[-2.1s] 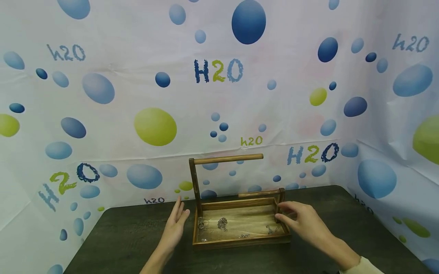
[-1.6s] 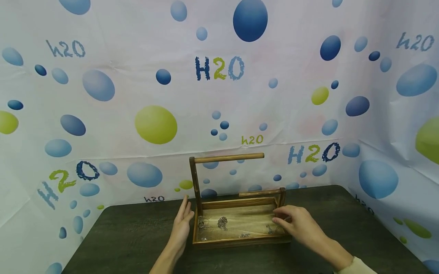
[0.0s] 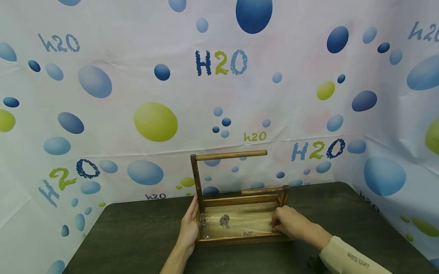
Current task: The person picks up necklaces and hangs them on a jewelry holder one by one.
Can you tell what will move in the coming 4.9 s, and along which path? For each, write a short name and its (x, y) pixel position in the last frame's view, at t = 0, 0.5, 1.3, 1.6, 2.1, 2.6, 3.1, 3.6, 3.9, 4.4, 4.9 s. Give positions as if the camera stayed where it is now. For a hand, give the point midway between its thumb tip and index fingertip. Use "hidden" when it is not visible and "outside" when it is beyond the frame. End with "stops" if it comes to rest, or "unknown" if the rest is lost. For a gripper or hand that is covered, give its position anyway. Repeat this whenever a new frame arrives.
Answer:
thin silver necklace with crescent pendant: hidden hidden hidden hidden hidden hidden (273, 227) (268, 223) (267, 220) (267, 216) (264, 212)
right hand: (273, 233) (273, 233) (274, 231) (275, 232) (277, 230) (274, 229) (271, 221) (268, 211) (269, 206) (270, 193) (263, 187)

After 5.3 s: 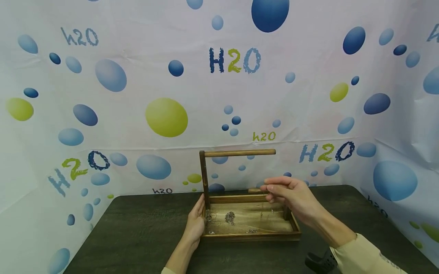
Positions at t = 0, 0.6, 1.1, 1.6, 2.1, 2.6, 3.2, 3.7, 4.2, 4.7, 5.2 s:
thin silver necklace with crescent pendant: (265, 210) (250, 204) (231, 196) (226, 187) (220, 181) (225, 179) (235, 176) (241, 176) (245, 174) (251, 173) (257, 171)
right hand: (266, 185) (249, 179) (230, 171) (220, 162) (216, 156) (223, 152) (232, 151) (238, 150) (244, 150) (249, 150) (255, 149)

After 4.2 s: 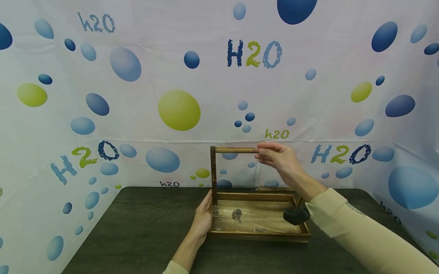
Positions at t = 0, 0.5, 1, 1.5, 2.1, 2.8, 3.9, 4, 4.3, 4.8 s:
thin silver necklace with crescent pendant: (258, 172) (263, 172) (270, 170) (276, 168) (282, 166) (286, 166) (284, 163) (283, 164) (277, 162) (269, 162)
right hand: (257, 148) (262, 147) (269, 147) (276, 145) (283, 143) (289, 141) (285, 139) (284, 138) (278, 138) (269, 137)

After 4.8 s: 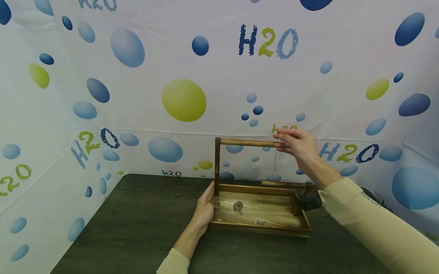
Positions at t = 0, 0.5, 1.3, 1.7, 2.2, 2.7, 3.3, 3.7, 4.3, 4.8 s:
thin silver necklace with crescent pendant: (276, 158) (264, 159) (250, 159) (241, 160) (234, 162) (232, 163) stops
right hand: (277, 133) (266, 133) (248, 135) (241, 136) (232, 138) (230, 140) (230, 142) (229, 144) (228, 149) (229, 153)

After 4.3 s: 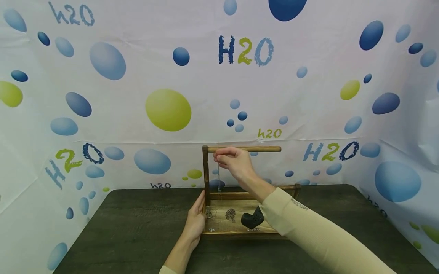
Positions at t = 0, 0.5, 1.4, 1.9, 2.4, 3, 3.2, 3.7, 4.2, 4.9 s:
right hand: (215, 155) (216, 160) (203, 220) (209, 227) (211, 230) (209, 230) (211, 230) (208, 229) (209, 223) (208, 212)

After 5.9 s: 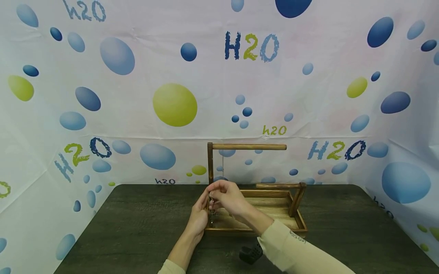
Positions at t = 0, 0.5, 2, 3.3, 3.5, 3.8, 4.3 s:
silver chain necklace with dark charms: (212, 209) (212, 204) (212, 183) (223, 175) (225, 174) (232, 172) (242, 171)
right hand: (208, 193) (207, 185) (212, 155) (223, 141) (226, 140) (233, 138) (245, 137)

